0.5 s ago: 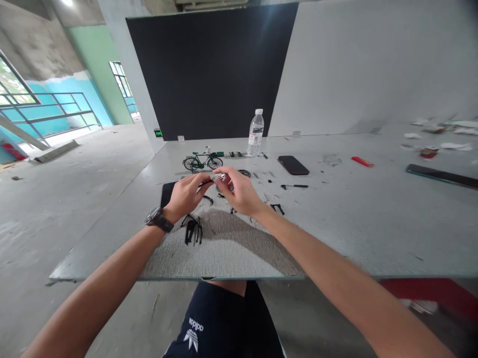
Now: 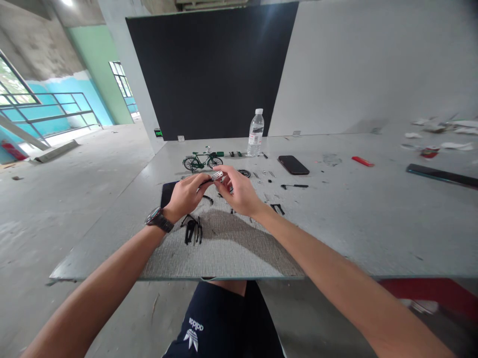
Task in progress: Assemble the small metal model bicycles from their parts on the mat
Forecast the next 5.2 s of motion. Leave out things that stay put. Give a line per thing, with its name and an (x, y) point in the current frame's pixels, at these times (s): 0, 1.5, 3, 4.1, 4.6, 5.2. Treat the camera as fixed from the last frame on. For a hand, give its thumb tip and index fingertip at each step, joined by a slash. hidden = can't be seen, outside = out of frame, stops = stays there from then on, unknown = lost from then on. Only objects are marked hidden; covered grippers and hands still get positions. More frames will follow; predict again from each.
black model bicycle frame: (205, 183) (206, 182) (191, 172) (210, 180) stops
small silver luggage rack: (217, 176) (215, 174) (190, 157) hidden hidden hidden
curved black mudguard: (208, 198) (208, 198) (199, 192) (213, 173) stops
left hand: (211, 183)/(212, 180) (209, 181)/(210, 179) (193, 167)/(193, 170) (206, 174)/(203, 176) stops
right hand: (216, 183)/(213, 170) (216, 184)/(210, 164) (210, 195)/(203, 194) (219, 175)/(216, 174) stops

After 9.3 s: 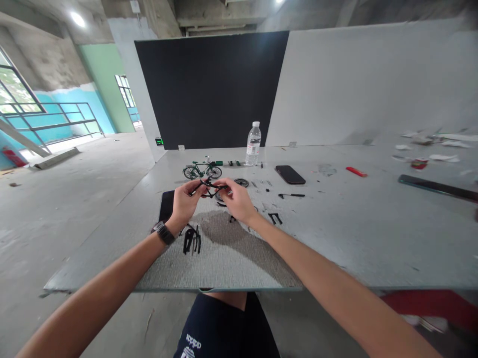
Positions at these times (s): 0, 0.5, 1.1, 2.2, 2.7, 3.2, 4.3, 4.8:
left hand: (206, 185)/(207, 181) (210, 188)/(210, 183) (209, 188)/(208, 184) (208, 189)/(205, 186) stops
right hand: (220, 189)/(213, 186) (221, 192)/(213, 188) (222, 189)/(212, 187) (222, 190)/(212, 188) (219, 192)/(210, 188) (215, 192)/(207, 189) (214, 196)/(208, 196) (216, 196)/(211, 197)

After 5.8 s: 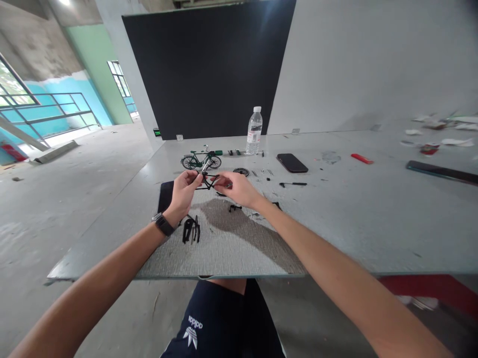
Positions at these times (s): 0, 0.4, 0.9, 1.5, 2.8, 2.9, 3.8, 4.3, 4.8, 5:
black model bicycle frame: (208, 183) (208, 184) (206, 183) (204, 182) (203, 186) (203, 187) (203, 190) (202, 188) (197, 183) (197, 183)
small silver luggage rack: (205, 166) (206, 168) (218, 174) (221, 180) hidden hidden (219, 189) (200, 212) stops
left hand: (203, 175)/(198, 176) (204, 175)/(198, 176) (210, 181)/(207, 179) (209, 182)/(209, 182) (202, 167)/(207, 176) (207, 172)/(207, 177) (208, 178)/(212, 174) (206, 179)/(210, 175) (199, 175)/(201, 170) (200, 176)/(201, 171)
right hand: (214, 187)/(212, 184) (213, 189)/(211, 179) (211, 183)/(211, 176) (212, 184)/(212, 179) (219, 181)/(208, 179) (218, 182)/(207, 180) (218, 184)/(210, 184) (217, 190)/(215, 184) (202, 215)/(196, 213) (204, 217)/(201, 213)

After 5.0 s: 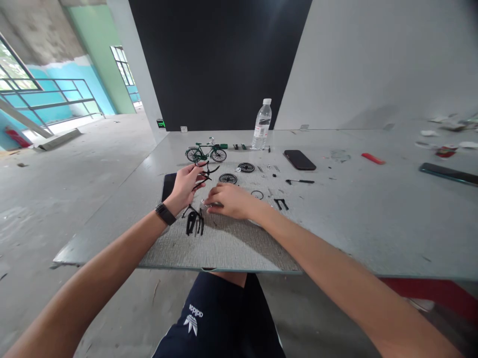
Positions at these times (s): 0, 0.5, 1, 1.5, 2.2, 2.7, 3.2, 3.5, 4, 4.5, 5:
black model bicycle frame: (202, 176) (203, 176) (206, 178) (208, 175) (208, 181) (209, 183) (210, 183) (210, 183) (210, 182) (210, 176) (209, 175)
small silver luggage rack: (204, 205) (205, 205) (219, 187) (235, 166) (232, 167) (236, 166) (239, 165) (239, 165) (234, 167) stops
left hand: (205, 169)/(207, 164) (206, 169)/(207, 164) (209, 169)/(211, 165) (220, 174)/(216, 167) (211, 168)/(215, 172) (211, 175)/(216, 178) (210, 175)/(211, 182) (211, 175)/(210, 182) (217, 175)/(217, 169) (223, 178)/(223, 178) (222, 175)/(223, 182)
right hand: (208, 211)/(204, 207) (211, 204)/(206, 207) (231, 162)/(234, 176) (219, 172)/(237, 175) (219, 172)/(236, 177) (221, 170)/(239, 176) (221, 169)/(240, 176) (220, 169)/(240, 176) (219, 172)/(236, 177) (222, 170)/(238, 175) (222, 169)/(240, 174)

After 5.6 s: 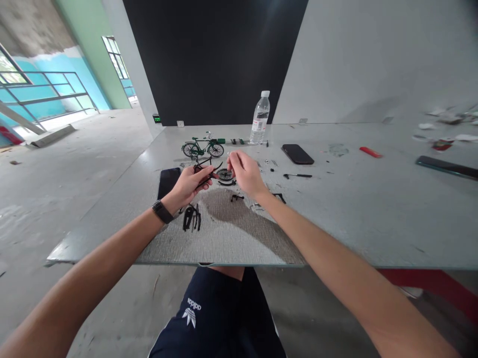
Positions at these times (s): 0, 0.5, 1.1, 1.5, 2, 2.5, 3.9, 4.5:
black model bicycle frame: (204, 168) (210, 176) (210, 177) (210, 177) (211, 175) (211, 177) (208, 172) (206, 171)
small silver luggage rack: (229, 159) hidden hidden hidden (227, 170) (228, 172) (227, 165) (234, 167)
left hand: (213, 166)/(216, 174) (213, 163)/(219, 173) (216, 168)/(220, 172) (216, 167)/(220, 174) (218, 179)/(223, 175) (217, 175)/(220, 179) (213, 171)/(218, 168) (210, 159)/(216, 166)
right hand: (230, 151)/(229, 166) (216, 167)/(221, 169) (216, 173)/(217, 173) (217, 175)/(214, 174) (215, 167)/(215, 171) (218, 172)/(213, 171) (225, 166)/(228, 168) (217, 170)/(219, 171)

